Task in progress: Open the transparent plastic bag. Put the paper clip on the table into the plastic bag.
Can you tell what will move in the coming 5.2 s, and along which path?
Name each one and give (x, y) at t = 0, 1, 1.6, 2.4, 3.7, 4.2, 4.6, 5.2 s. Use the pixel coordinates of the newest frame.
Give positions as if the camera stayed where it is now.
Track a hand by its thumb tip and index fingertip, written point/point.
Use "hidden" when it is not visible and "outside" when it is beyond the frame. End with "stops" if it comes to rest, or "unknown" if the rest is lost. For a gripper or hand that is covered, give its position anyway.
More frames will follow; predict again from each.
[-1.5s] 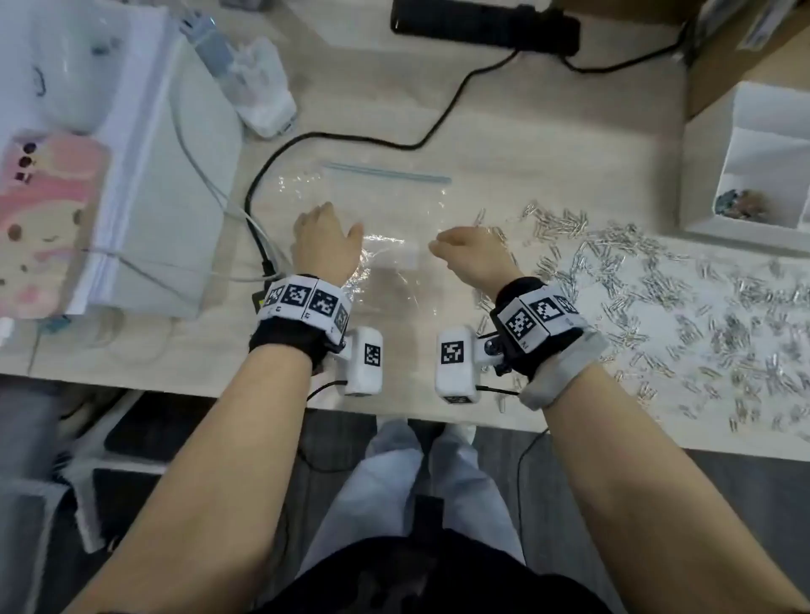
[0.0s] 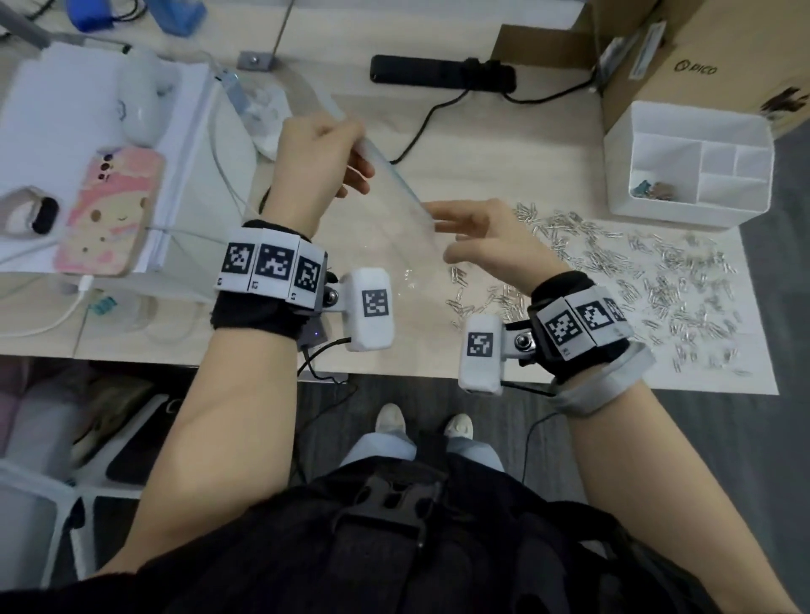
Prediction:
clear zip bag with blue seal: (386, 209) (434, 215) (437, 233) (443, 219) (468, 248) (576, 350) (613, 468) (586, 447)
left hand: (357, 134)/(364, 157) (429, 188)/(437, 216) (415, 218)/(422, 243) (381, 221)/(384, 244) (395, 227)/(396, 222) (531, 316)/(563, 312) (590, 429)/(610, 433) (577, 420)/(603, 418)
right hand: (445, 255)/(413, 214) (444, 199)/(434, 211) (450, 226)/(445, 234) (507, 210)/(498, 214) (545, 248)/(542, 234) (645, 417)/(639, 349) (575, 531)/(680, 426) (537, 468)/(657, 406)

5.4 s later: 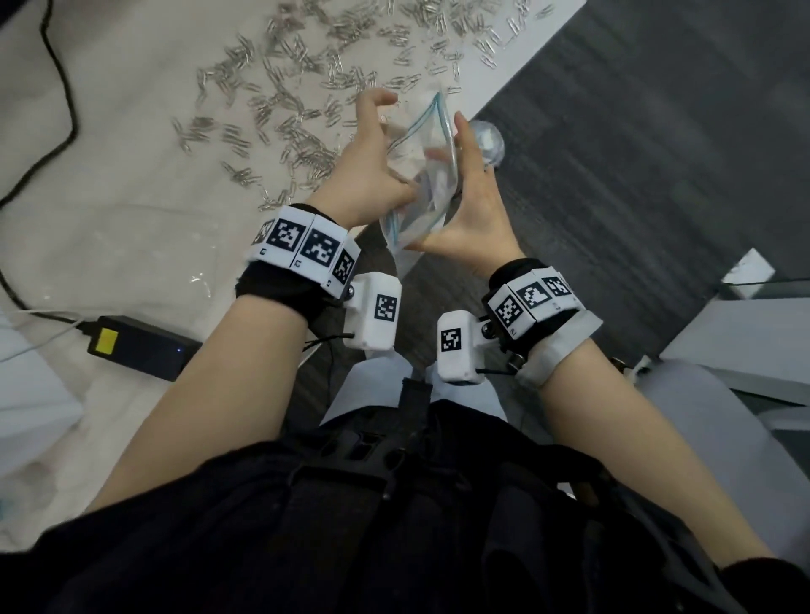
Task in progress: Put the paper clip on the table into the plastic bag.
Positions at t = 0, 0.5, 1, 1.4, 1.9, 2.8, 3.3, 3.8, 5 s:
clear zip bag with blue seal: (421, 184) (402, 195) (424, 205) (447, 216) (443, 221) (430, 239) (420, 256) (401, 262) (395, 256)
bunch of silver paper clips: hidden hidden hidden hidden hidden hidden (299, 193) (306, 200) (341, 205)
left hand: (411, 194)/(405, 108) (329, 160)/(364, 136) (414, 260)/(420, 216) (420, 220)/(425, 196) (441, 231)/(435, 209) (428, 241)/(426, 205) (303, 209)/(258, 178) (329, 241)/(282, 174) (342, 225)/(343, 180)
right hand: (390, 219)/(457, 118) (433, 204)/(452, 204) (442, 206)/(456, 205) (436, 224)/(469, 133) (407, 240)/(446, 179) (421, 244)/(446, 228) (424, 266)/(441, 253) (410, 270)/(415, 257) (398, 260)/(402, 247)

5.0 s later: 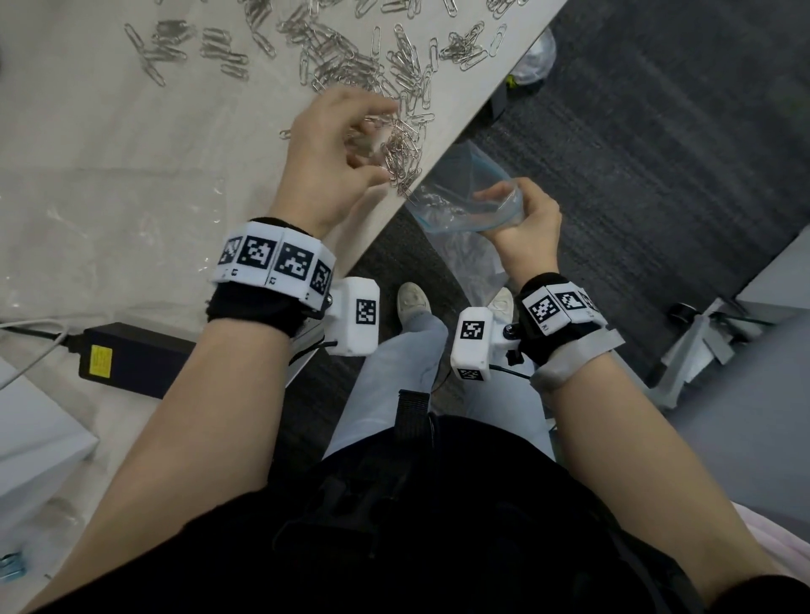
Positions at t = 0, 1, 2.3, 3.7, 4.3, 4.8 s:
clear zip bag with blue seal: (466, 213) (463, 208) (465, 204) (465, 190) (464, 197) (466, 198)
bunch of silver paper clips: (392, 142) (424, 146) (442, 137) hidden hidden hidden
bunch of silver paper clips: hidden hidden (241, 49) (277, 40) (346, 89) (399, 91)
left hand: (395, 174)/(394, 101) (424, 164)/(422, 128) (446, 175)/(450, 102) (265, 52)/(212, 6) (311, 118)/(292, 52) (364, 106)/(368, 37)
right hand: (469, 217)/(479, 199) (461, 211)/(474, 194) (464, 207)/(478, 190) (459, 182)/(474, 167) (458, 190)/(474, 177) (458, 193)/(474, 178)

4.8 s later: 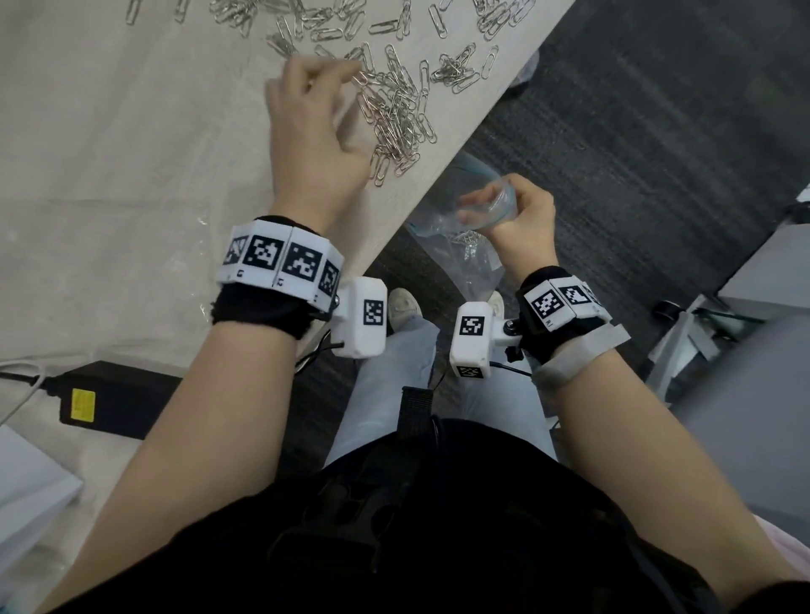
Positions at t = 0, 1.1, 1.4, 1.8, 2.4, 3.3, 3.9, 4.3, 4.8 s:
clear zip bag with blue seal: (461, 222) (464, 221) (464, 221) (469, 224) (462, 222) (464, 226) (469, 224) (473, 205) (474, 192)
bunch of silver paper clips: (392, 120) (416, 133) (414, 158) (438, 185) (419, 181) (452, 157) hidden hidden hidden
bunch of silver paper clips: hidden hidden hidden hidden hidden hidden hidden (271, 15) (254, 5)
left hand: (354, 132)/(356, 62) (439, 178)/(444, 115) (431, 179)/(432, 154) (454, 217)/(463, 187) (412, 226)/(400, 140) (431, 163)/(460, 122) (449, 201)/(459, 187) (296, 61)/(282, 8) (254, 5)/outside
right hand: (452, 215)/(470, 202) (458, 215)/(472, 202) (456, 215)/(470, 201) (459, 214)/(472, 200) (448, 209)/(467, 198) (451, 215)/(467, 205) (457, 214)/(475, 207) (466, 201)/(480, 189) (462, 179)/(478, 168)

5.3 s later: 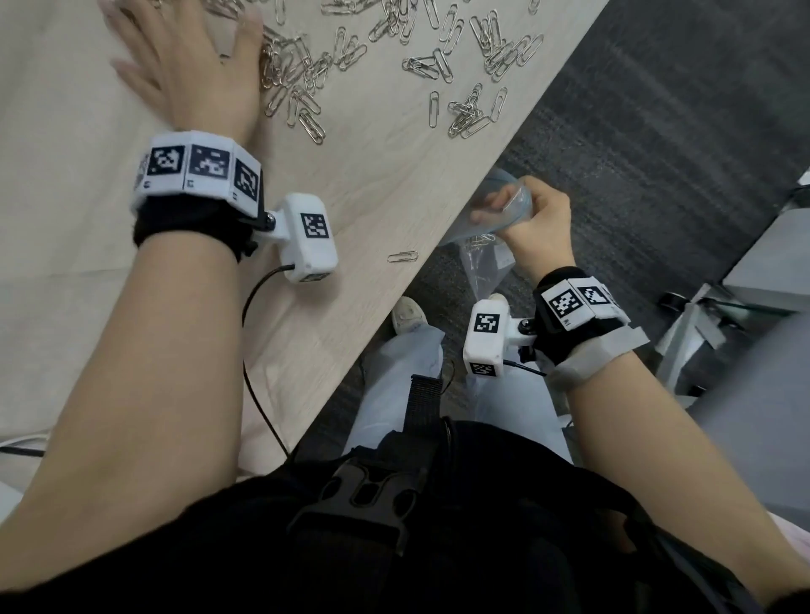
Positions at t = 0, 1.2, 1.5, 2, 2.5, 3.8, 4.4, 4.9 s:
clear zip bag with blue seal: (486, 228) (476, 265) (479, 265) (478, 267) (483, 267) (478, 258) stops
bunch of silver paper clips: (289, 76) (380, 176) (392, 163) (400, 164) (404, 175) (429, 162) (436, 218) hidden
left hand: (255, 15)/outside (424, 226)/(382, 156) (347, 143)/(322, 97) (421, 218)/(371, 133) (442, 246)/(400, 145) (417, 178)/(407, 123) (428, 226)/(452, 216) (413, 244)/(404, 183)
right hand: (475, 216)/(494, 207) (469, 261)/(483, 255) (470, 259)/(485, 253) (471, 262)/(486, 257) (475, 263)/(493, 260) (464, 248)/(486, 244) (471, 248)/(487, 247) (470, 248)/(495, 244)

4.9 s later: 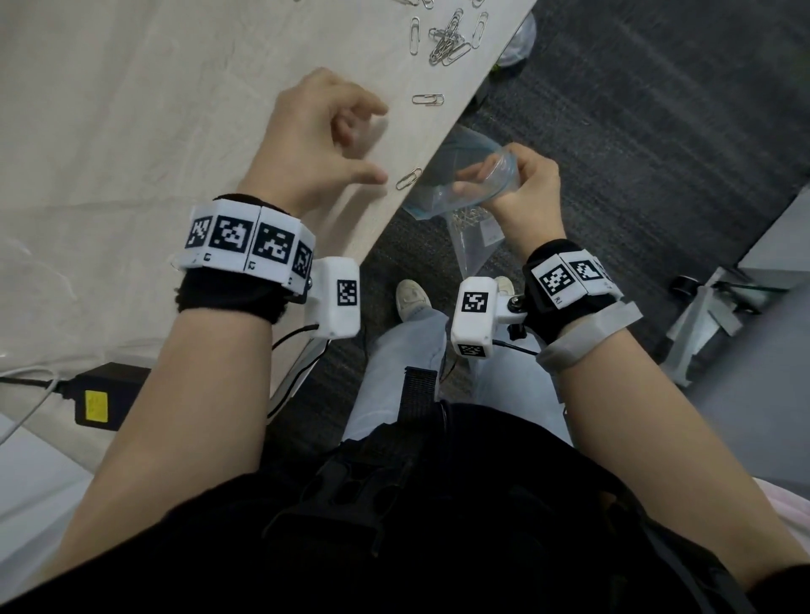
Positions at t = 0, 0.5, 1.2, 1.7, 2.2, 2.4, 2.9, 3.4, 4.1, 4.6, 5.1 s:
clear zip bag with blue seal: (464, 194) (469, 192) (485, 171) (509, 135) (504, 124) (497, 131) (499, 126) (504, 122) (510, 116) (514, 121) (507, 133)
bunch of silver paper clips: hidden hidden hidden outside outside outside outside outside (370, 17) (381, 28) (393, 46)
left hand: (394, 173)/(386, 111) (433, 129)/(443, 114) (450, 130)/(457, 105) (369, 54)/(372, 20) outside outside outside outside (491, 36)/outside (471, 18)/(458, 13) (433, 90)/outside
right hand: (456, 186)/(479, 177) (461, 188)/(476, 182) (478, 168)/(494, 157) (502, 129)/(515, 133) (491, 111)/(513, 107) (487, 111)/(502, 108) (493, 115)/(507, 103) (485, 112)/(506, 106) (494, 116)/(513, 95) (503, 117)/(529, 103) (501, 128)/(511, 127)

